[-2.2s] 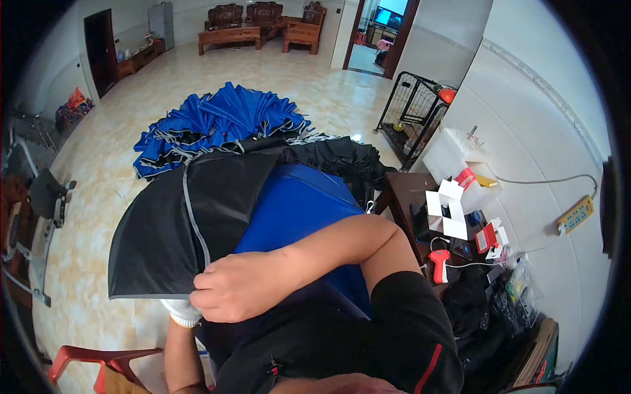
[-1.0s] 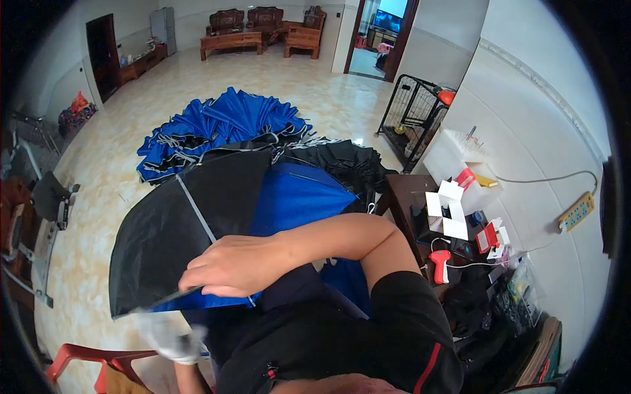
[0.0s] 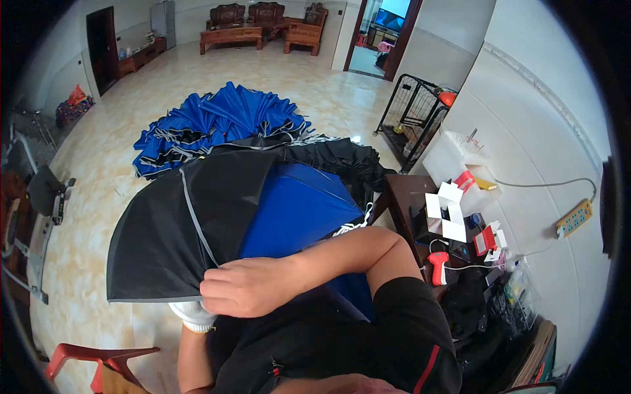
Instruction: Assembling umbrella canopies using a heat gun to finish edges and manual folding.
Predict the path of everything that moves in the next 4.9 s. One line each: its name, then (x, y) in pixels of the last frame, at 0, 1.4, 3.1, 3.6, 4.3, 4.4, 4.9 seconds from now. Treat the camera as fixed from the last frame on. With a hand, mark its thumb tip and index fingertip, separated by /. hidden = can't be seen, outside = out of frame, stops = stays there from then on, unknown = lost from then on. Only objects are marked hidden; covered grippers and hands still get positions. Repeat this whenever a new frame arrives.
black and blue double-layer umbrella: (237, 215) (234, 216) (187, 254) (187, 242) (179, 244) stops
left hand: (206, 287)/(194, 274) (230, 305)/(234, 285) (226, 338)/(220, 328) (219, 297)/(213, 278) (208, 292)/(194, 275) (206, 290)/(192, 274) (139, 339)/(128, 335)
right hand: (226, 312)/(224, 303) (235, 323)/(230, 324) (200, 307)/(188, 307) (228, 318)/(220, 317) (217, 317)/(210, 313) (218, 320)/(210, 315) (205, 274)/(206, 261)

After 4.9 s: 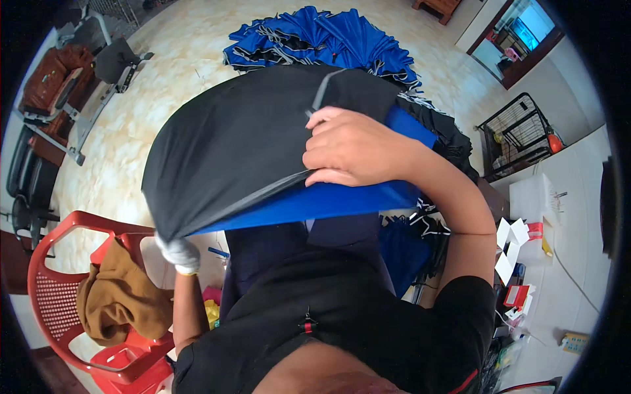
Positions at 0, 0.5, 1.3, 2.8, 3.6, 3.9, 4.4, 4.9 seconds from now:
black and blue double-layer umbrella: (276, 143) (322, 135) (332, 144) (326, 144) (321, 139) (307, 135) (311, 128) (365, 127)
left hand: (173, 227)/(162, 218) (268, 253)/(279, 234) (281, 212)/(283, 194) (217, 212)/(204, 190) (288, 257)/(291, 249) (314, 247)/(329, 241) (309, 221)/(324, 205) (313, 230)/(322, 209)
right hand: (311, 190)/(319, 175) (270, 215)/(277, 210) (311, 242)/(315, 236) (276, 249)/(277, 234) (321, 228)/(328, 222) (327, 228)/(329, 224) (328, 231)/(324, 226) (346, 247)/(345, 236)

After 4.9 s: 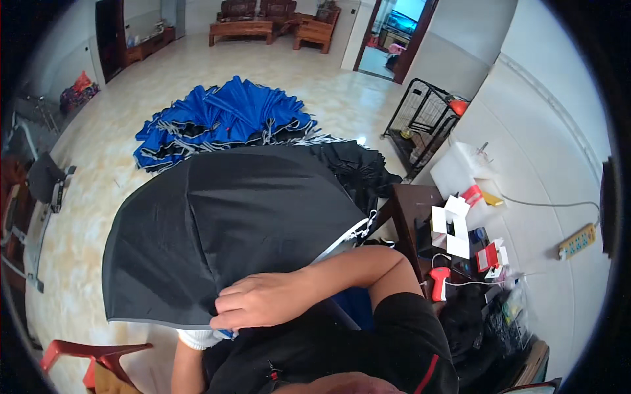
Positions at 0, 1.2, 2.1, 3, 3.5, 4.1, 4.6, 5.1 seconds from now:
black and blue double-layer umbrella: (232, 222) (234, 222) (227, 223) (227, 194) (186, 146) (160, 150) (151, 142) (150, 145)
left hand: (233, 319)/(232, 300) (233, 312)/(223, 291) (224, 311)/(221, 291) (178, 268)/(163, 244) (82, 125)/(85, 127) (185, 256)/(176, 247) (189, 255)/(183, 254) (189, 256)/(183, 256)
right hand: (244, 334)/(238, 326) (244, 329)/(243, 319) (236, 331)/(239, 323) (257, 271)/(255, 258) (246, 267)/(252, 255) (237, 249)/(239, 247) (222, 262)/(216, 258) (223, 262)/(218, 257)

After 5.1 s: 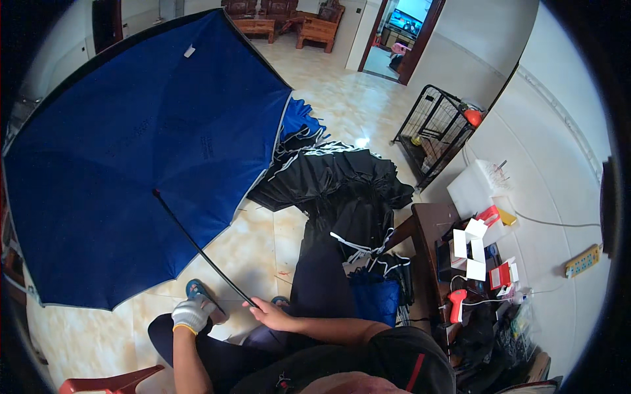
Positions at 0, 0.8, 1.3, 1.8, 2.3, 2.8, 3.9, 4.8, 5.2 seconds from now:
black and blue double-layer umbrella: (150, 175) (144, 186) (108, 212) (88, 203) (124, 172) (119, 223) hidden hidden hidden
left hand: (212, 307)/(203, 304) (209, 289)/(198, 279) (94, 265)/(108, 261) (62, 248)/(74, 255) (232, 286)/(250, 279) (189, 281)/(206, 285) (236, 255)/(228, 251) (354, 271)/(353, 266) (349, 265)/(351, 263)
right hand: (250, 310)/(243, 304) (266, 311)/(271, 313) (278, 342)/(279, 338) (279, 345)/(273, 339) (264, 315)/(265, 312) (247, 326)/(252, 324) (297, 229)/(295, 224) (359, 297)/(359, 293) (353, 286)/(353, 285)

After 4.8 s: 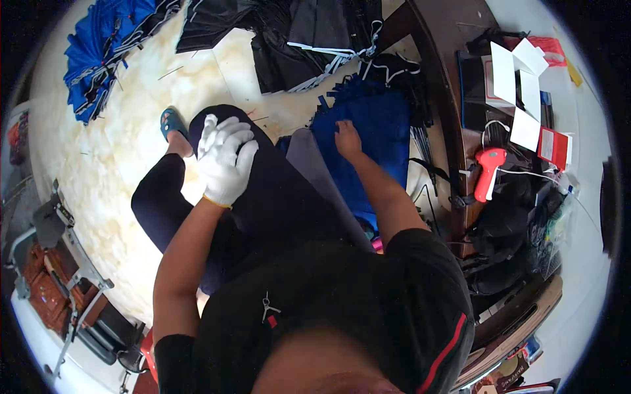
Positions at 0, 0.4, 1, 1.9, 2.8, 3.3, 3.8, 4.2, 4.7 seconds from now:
blue canopy fabric: (367, 143) (372, 130) (372, 141) (357, 260) outside outside outside (236, 384) (214, 249)
left hand: (253, 145)/(249, 136) (253, 128)/(256, 122) (258, 132)/(262, 126) (317, 263)/(307, 260) unknown
right hand: (336, 134)/(337, 127) (332, 111)/(333, 108) (357, 171)/(357, 168) (332, 243)/(328, 215) unknown

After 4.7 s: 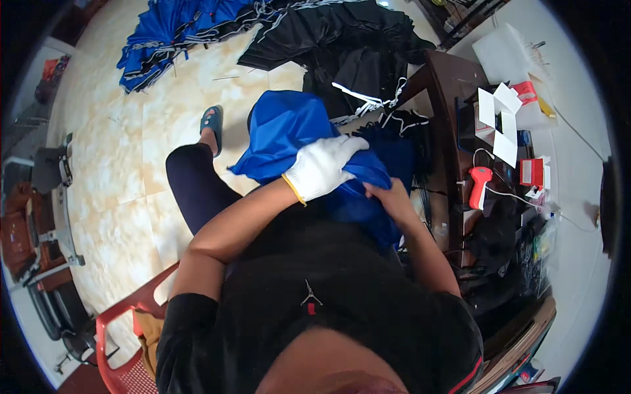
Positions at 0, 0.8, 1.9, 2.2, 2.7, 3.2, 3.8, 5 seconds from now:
blue canopy fabric: (311, 148) (373, 114) (340, 98) (335, 139) (334, 173) (324, 164) (256, 162) (258, 170)
black umbrella with exposed ribs: (363, 77) (363, 77) (245, 53) (176, 199) (187, 218) (187, 221) (184, 219) (175, 210)
left hand: (350, 167)/(359, 143) (332, 77)/(329, 68) (259, 73)/(271, 48) (216, 182)/(231, 163) (223, 209)/(224, 192) (229, 206)/(223, 192) (206, 217)/(204, 211) (150, 270)/(148, 272)
right hand: (369, 189)/(371, 195) (382, 72)/(386, 79) (338, 110)/(337, 95) (333, 146)/(332, 127) (324, 175)/(331, 163) (303, 177)/(307, 183) (230, 191)/(241, 180) (235, 191)/(244, 181)

